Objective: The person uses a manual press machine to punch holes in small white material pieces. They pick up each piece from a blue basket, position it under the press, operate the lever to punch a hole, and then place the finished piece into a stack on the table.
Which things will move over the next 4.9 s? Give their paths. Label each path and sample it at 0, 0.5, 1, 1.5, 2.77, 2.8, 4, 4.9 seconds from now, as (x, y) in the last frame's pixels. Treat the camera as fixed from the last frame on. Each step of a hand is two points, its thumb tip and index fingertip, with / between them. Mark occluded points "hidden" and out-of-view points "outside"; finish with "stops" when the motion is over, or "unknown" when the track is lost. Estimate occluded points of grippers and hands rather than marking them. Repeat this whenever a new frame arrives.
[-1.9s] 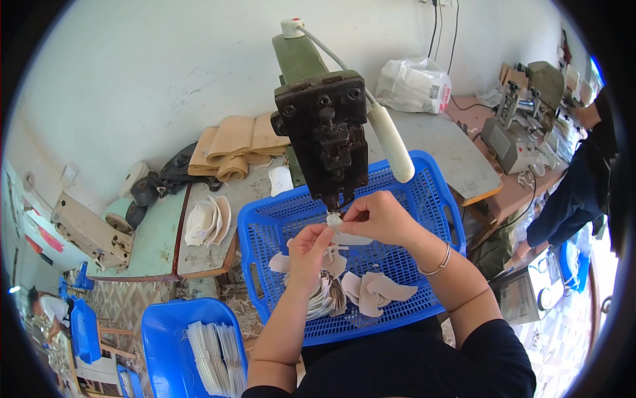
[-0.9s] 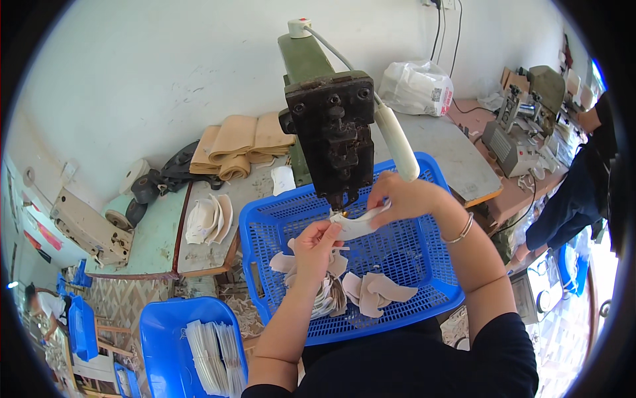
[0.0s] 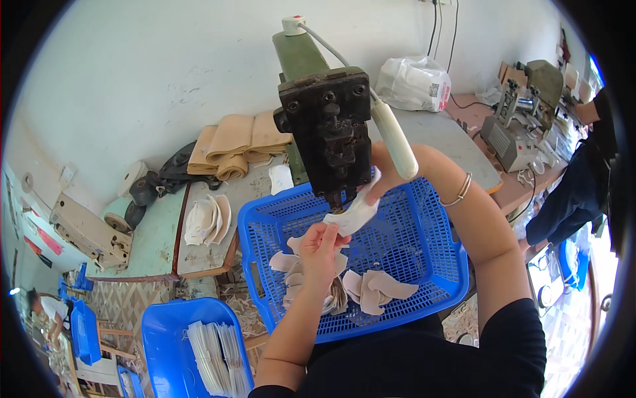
white curved fabric piece: (360, 211) (347, 245) (332, 224) (335, 230) (362, 218) (362, 218) (329, 253) (230, 216)
left hand: (331, 227)/(336, 229) (332, 240)/(324, 227) (326, 226)/(319, 221) (327, 229)/(320, 226) (350, 220)/(351, 228) (349, 220)/(350, 228) (332, 268)/(332, 259) (230, 205)/(231, 205)
right hand: (375, 200)/(358, 179) (367, 244)/(358, 231) (347, 226)/(347, 228) (346, 224)/(348, 227) (371, 210)/(369, 211) (370, 210)/(368, 212) (342, 246)/(339, 246) (380, 259)/(376, 261)

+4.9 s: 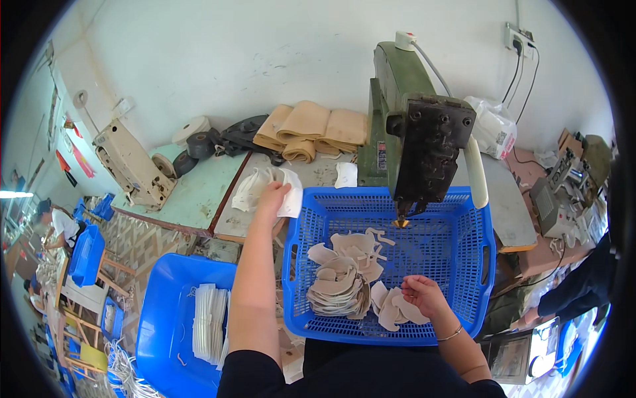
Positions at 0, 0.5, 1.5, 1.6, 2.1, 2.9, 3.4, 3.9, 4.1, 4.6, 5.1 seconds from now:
white curved fabric piece: (289, 194) (260, 179) (289, 180) stops
white curved fabric piece: (410, 310) (410, 310) (413, 300) (409, 281) (410, 246) (401, 233) (380, 238) (401, 243) (401, 242) (414, 231) (407, 230)
left hand: (290, 184)/(289, 185) (262, 186)/(252, 171) (335, 221)/(327, 205) (367, 254)/(365, 242) (397, 250)/(397, 249) (388, 235)/(388, 236) (365, 232)/(367, 233) (393, 231)/(388, 231) (390, 231)/(387, 231) (393, 235)/(392, 235) (386, 243)/(385, 237)
right hand: (412, 279)/(407, 280) (413, 283)/(409, 284) (405, 313)/(411, 302) (409, 300)/(411, 290) (415, 254)/(406, 249) (407, 240)/(402, 240) (386, 245)/(382, 245) (405, 246)/(402, 245) (405, 245)/(404, 242) (418, 238)/(419, 227) (417, 237)/(410, 217)

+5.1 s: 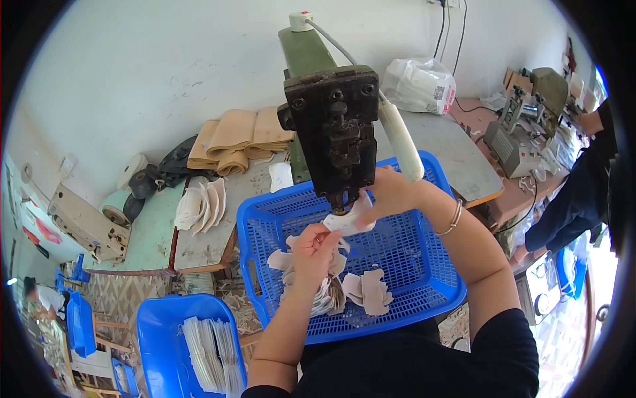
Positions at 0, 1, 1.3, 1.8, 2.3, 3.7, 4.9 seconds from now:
white curved fabric piece: (352, 218) (334, 226) (329, 227) (340, 229) (344, 228) (346, 225) (234, 203)
left hand: (337, 235)/(334, 230) (334, 225)/(327, 221) (327, 220)/(318, 216) (337, 230)/(326, 229) (340, 225)/(336, 226) (332, 223)/(334, 229) (230, 190)/(226, 191)
right hand: (366, 222)/(354, 203) (349, 227)/(347, 227) (343, 222)/(345, 229) (352, 227)/(350, 226) (352, 227)/(351, 223) (357, 220)/(357, 220) (384, 265)/(383, 265)

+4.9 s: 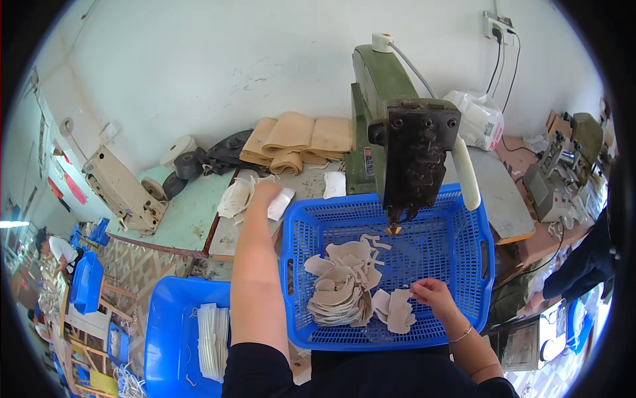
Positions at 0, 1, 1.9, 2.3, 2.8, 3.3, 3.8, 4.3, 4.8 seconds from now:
white curved fabric piece: (399, 310) (395, 312) (372, 266) (407, 250) (405, 241) (386, 243) (369, 246) (369, 256) (382, 270)
left hand: (278, 189)/(273, 190) (288, 200)/(278, 179) (374, 273)/(351, 243) (391, 249)/(390, 248) (387, 241)/(386, 241) (368, 240)/(367, 238) (361, 269)/(359, 262) (360, 290)/(368, 286) (375, 280)/(375, 273)
right hand: (415, 286)/(413, 286) (400, 311)/(404, 289) (399, 287)/(398, 278) (419, 248)/(413, 251) (415, 235)/(410, 237) (394, 243)/(393, 245) (382, 266)/(382, 259) (391, 277)/(383, 276) (387, 282)/(387, 274)

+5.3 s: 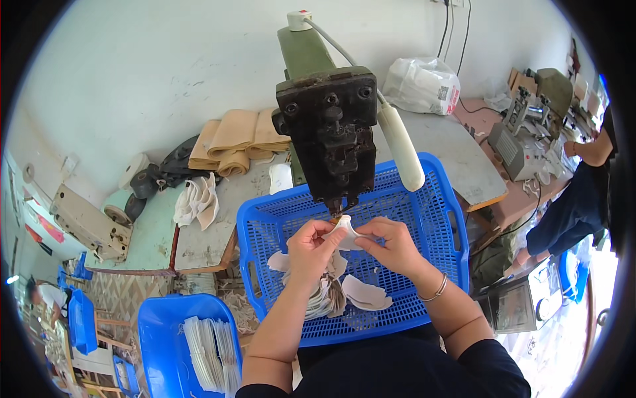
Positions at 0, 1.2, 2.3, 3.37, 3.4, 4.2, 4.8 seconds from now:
white curved fabric piece: (344, 235) (356, 225) (330, 245) (329, 233) (328, 233) (351, 234) (357, 226)
left hand: (343, 232)/(335, 231) (339, 230)/(338, 230) (302, 245)/(297, 236) (329, 230)/(319, 228) (331, 230)/(321, 229) (338, 227)/(335, 229) (337, 227)/(338, 229)
right hand: (360, 243)/(359, 233) (368, 229)/(366, 217) (359, 250)/(354, 242) (336, 240)/(335, 236) (339, 240)/(338, 236) (360, 227)/(358, 224) (368, 218)/(366, 220)

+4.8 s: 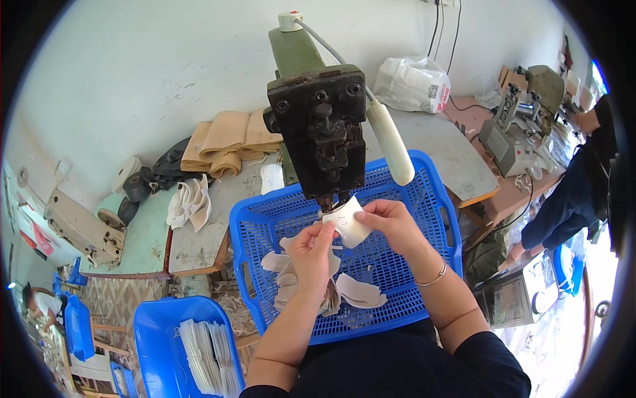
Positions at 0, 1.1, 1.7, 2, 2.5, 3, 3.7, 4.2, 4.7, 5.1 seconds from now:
white curved fabric piece: (349, 222) (219, 187) (199, 190) (196, 188) (222, 193) stops
white curved fabric piece: (359, 290) (359, 290) (351, 289) (350, 287) (358, 260) (349, 234) (334, 226) (320, 240) (341, 270) (344, 264)
left hand: (329, 225)/(331, 227) (230, 197)/(224, 192) (210, 202)/(198, 189) (212, 200)/(197, 184) (335, 253)/(332, 245) (337, 232)/(337, 233) (322, 226)/(321, 228) (303, 234)/(305, 232) (308, 238)/(312, 240) (311, 245)/(316, 243)
right hand: (360, 215)/(358, 217) (353, 270)/(353, 271) (361, 309)/(362, 294) (362, 297)/(359, 290) (373, 262)/(369, 258) (366, 241)/(359, 238) (351, 236)/(345, 230) (335, 249)/(330, 243) (355, 244)/(342, 254) (374, 269)/(364, 262)

